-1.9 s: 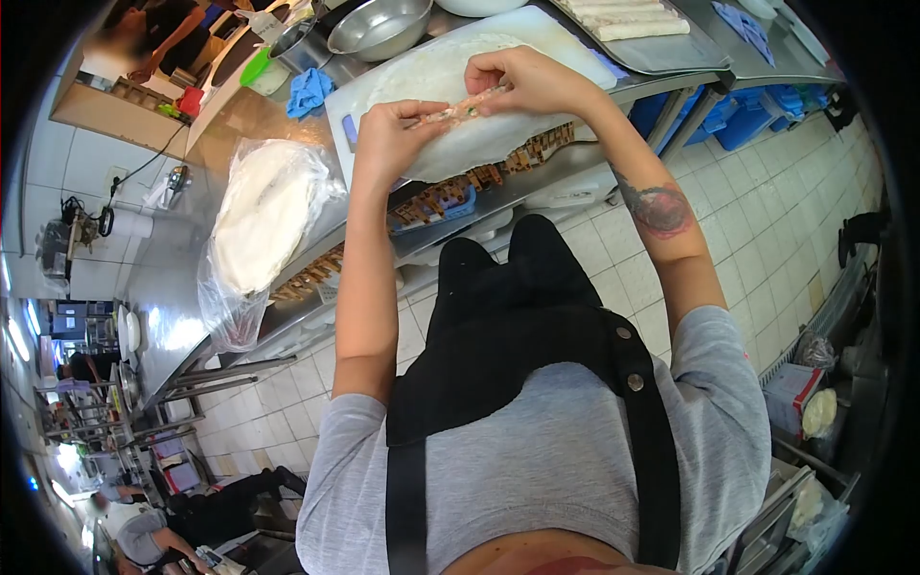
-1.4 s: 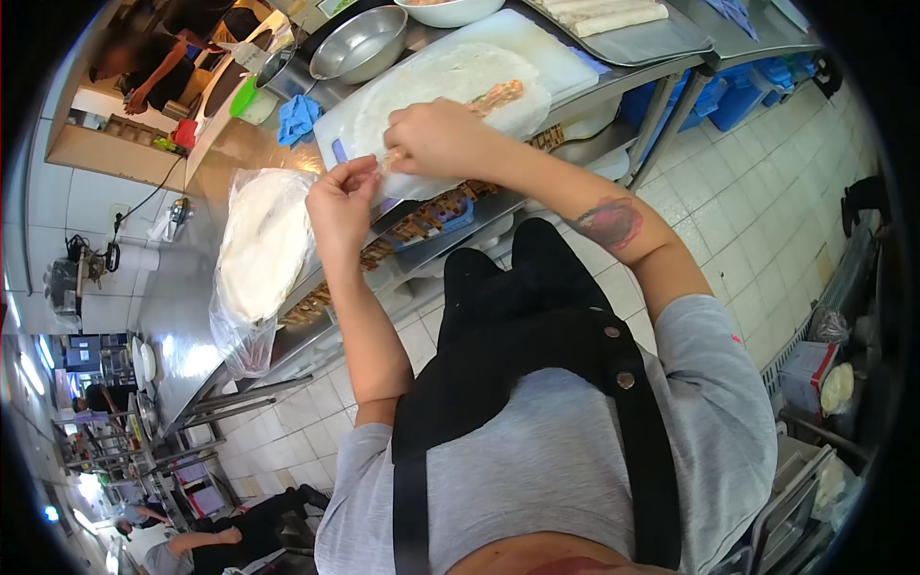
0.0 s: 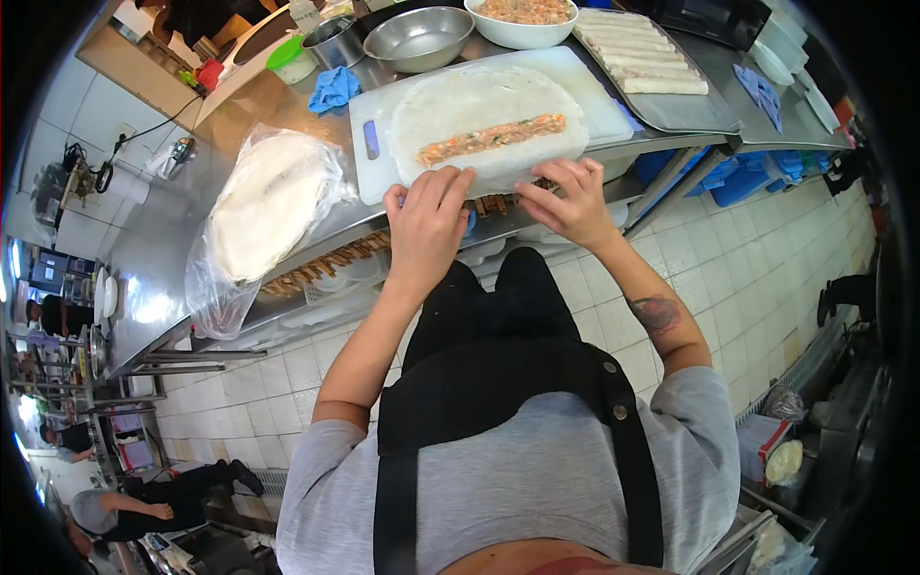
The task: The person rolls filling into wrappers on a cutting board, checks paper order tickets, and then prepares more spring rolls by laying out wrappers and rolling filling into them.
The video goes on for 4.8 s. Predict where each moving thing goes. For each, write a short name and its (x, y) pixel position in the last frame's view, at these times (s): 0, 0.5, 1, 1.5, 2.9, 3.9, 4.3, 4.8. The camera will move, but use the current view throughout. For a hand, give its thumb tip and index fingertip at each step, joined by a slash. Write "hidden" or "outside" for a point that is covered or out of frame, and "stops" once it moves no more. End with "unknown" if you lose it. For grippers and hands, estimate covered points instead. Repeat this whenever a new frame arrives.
spring roll wrapper with filling: (489, 129) (484, 138) (475, 107) (474, 119) (506, 118) (470, 128) (460, 131) (487, 125)
left hand: (463, 216)/(471, 174) (467, 215)/(473, 175) (422, 97)/(426, 72) (464, 132)/(460, 114) (517, 130)/(504, 116) (447, 146)/(432, 132) (450, 146)/(434, 132) (441, 152)/(433, 135)
right hand: (534, 200)/(522, 188) (549, 191)/(547, 186) (506, 53)/(499, 46) (487, 125)/(483, 110) (533, 131)/(527, 110) (483, 141)/(483, 122) (462, 147)/(461, 126) (541, 127)/(537, 109)

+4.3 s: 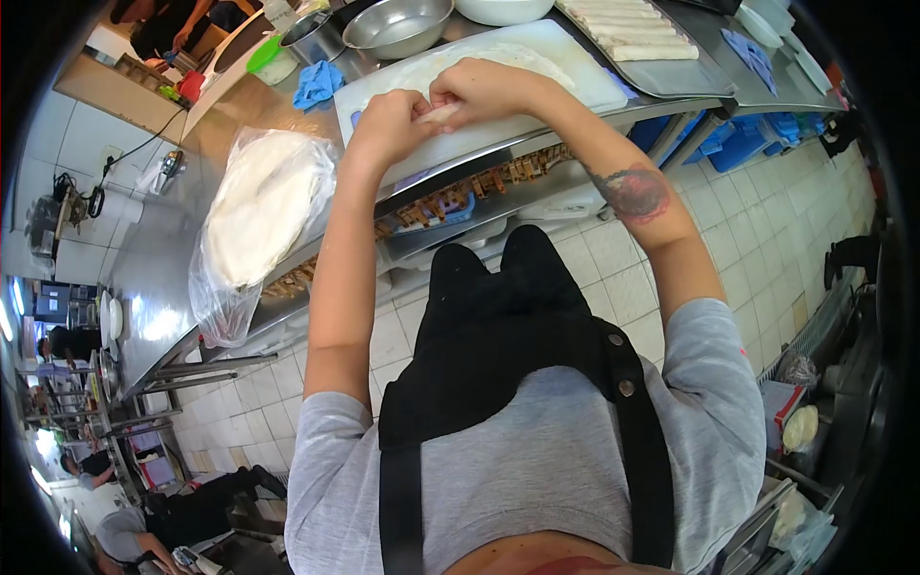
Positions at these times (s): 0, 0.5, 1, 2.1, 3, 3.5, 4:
spring roll wrapper with filling: (448, 111) (477, 102) (471, 96) (468, 94) (482, 68) (487, 66) (477, 80)
left hand: (440, 128)/(422, 115) (432, 135)/(422, 118) (415, 120)/(407, 115) (417, 127)/(414, 110) (397, 122)/(392, 121) (420, 126)/(419, 108) (409, 123)/(409, 113)
right hand: (453, 128)/(449, 106) (532, 101)/(526, 83) (528, 80)/(538, 73) (536, 90)/(523, 72) (414, 114)/(399, 112) (426, 106)/(408, 103) (426, 102)/(399, 102)

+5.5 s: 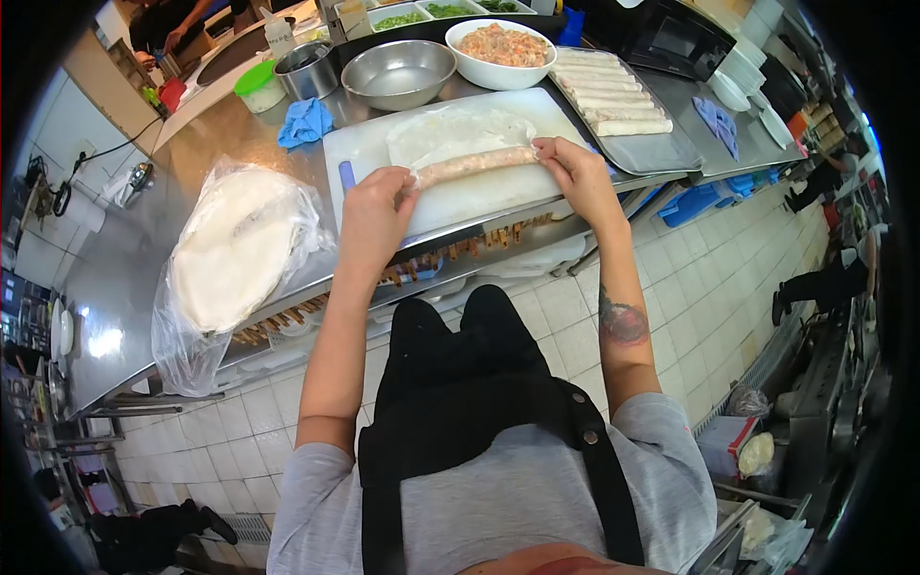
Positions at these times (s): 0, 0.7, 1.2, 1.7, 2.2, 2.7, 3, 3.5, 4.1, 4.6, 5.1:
spring roll wrapper with filling: (474, 160) (470, 156) (461, 148) (461, 147) (453, 133) (443, 135) (437, 137) (443, 128) (454, 121) (458, 141) (451, 127)
left hand: (412, 192)/(409, 179) (406, 175)/(402, 169) (398, 155)/(398, 152) (404, 170)/(396, 153) (384, 145)/(383, 144) (400, 144)/(413, 128) (404, 151)/(414, 133) (394, 138)/(401, 127) (419, 135)/(429, 118) (462, 192)/(445, 144) (434, 144)/(435, 122)
right hand: (544, 160)/(545, 154) (537, 147)/(521, 141) (526, 136)/(506, 128) (526, 143)/(514, 125) (515, 119)/(506, 115) (490, 128)/(459, 121) (460, 145)/(442, 129) (498, 119)/(487, 110) (467, 131)/(453, 114) (486, 165)/(469, 134) (466, 132)/(451, 113)

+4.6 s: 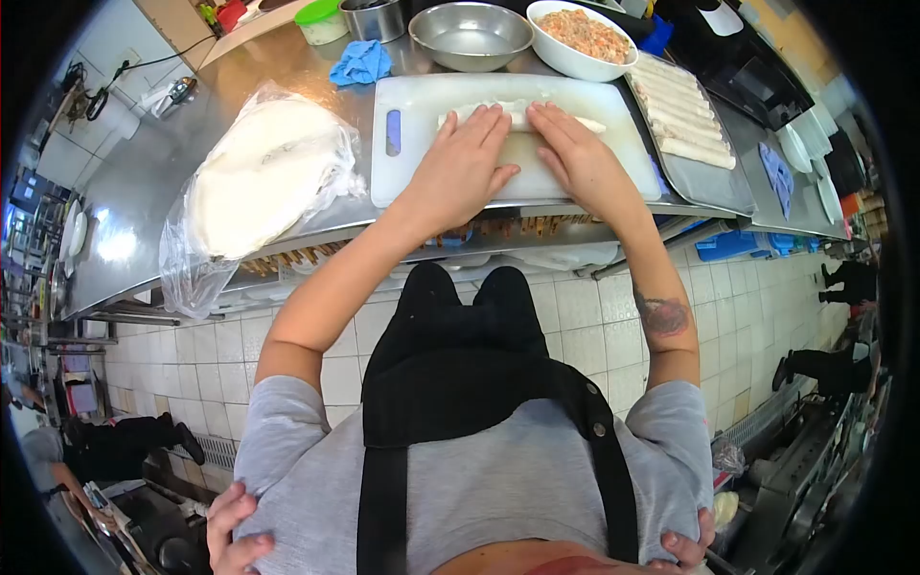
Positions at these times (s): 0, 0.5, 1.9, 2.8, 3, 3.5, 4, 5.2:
spring roll wrapper with filling: (519, 116) (516, 102) (713, 166) (716, 175) (699, 168) (694, 168) (704, 168) (704, 168)
left hand: (511, 169)/(505, 116) (493, 114)/(499, 92) (661, 150)/(674, 141) (676, 171)/(683, 151) (592, 152)/(599, 128) (459, 146)/(460, 122) (386, 128)/(365, 78) (148, 310)/(118, 280)
right hand: (542, 148)/(532, 112) (529, 110)/(517, 87) (726, 175)/(722, 157) (731, 180)/(732, 166) (726, 180)/(725, 164) (719, 182)/(716, 164) (719, 170)/(717, 144) (563, 162)/(547, 134)

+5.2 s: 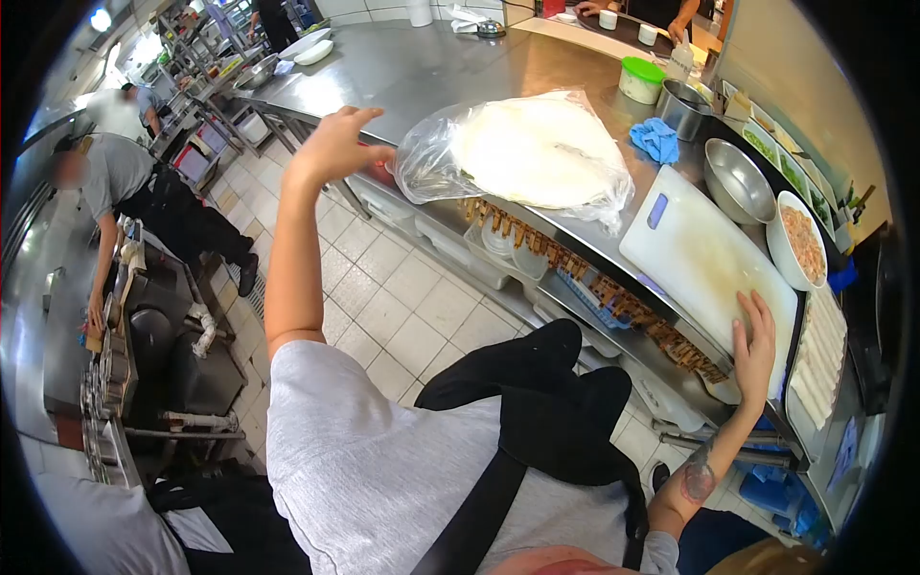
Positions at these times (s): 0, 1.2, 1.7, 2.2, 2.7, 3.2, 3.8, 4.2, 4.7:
thin round white wrapper: hidden hidden hidden hidden hidden (592, 95) (665, 195) (698, 234) (687, 229)
left hand: (390, 154)/(380, 110) (214, 63)/(175, 78) (535, 187)/(547, 146) (531, 176)/(543, 153) (540, 136)/(528, 141) (647, 55)/(629, 51) (646, 146)/(656, 120) (637, 221)/(662, 221) (618, 230)/(635, 225)
right hand: (741, 324)/(745, 298) (742, 319)/(743, 293) (736, 321)/(746, 301) (740, 323)/(749, 302) (740, 332)/(747, 304) (654, 196)/(701, 140) (738, 155)/(734, 144) (746, 287)/(742, 264) (731, 319)/(723, 297)

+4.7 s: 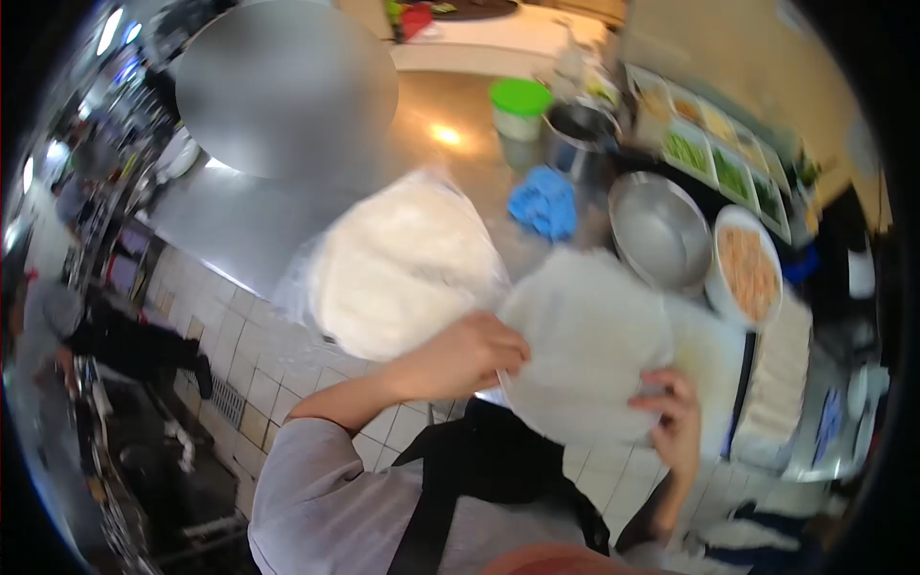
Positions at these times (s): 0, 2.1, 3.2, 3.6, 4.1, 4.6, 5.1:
thin round white wrapper: (585, 345) hidden hidden hidden (111, 78) hidden hidden
paper order ticket: hidden hidden (108, 174) (140, 130) hidden hidden hidden
bunch of paper order tickets: hidden hidden (107, 179) (108, 169) (127, 204) (127, 186) (112, 156)
right hand: (649, 424)/(638, 404) (151, 29)/(175, 9) (106, 166)/(110, 166) (139, 119)/(144, 116) unknown

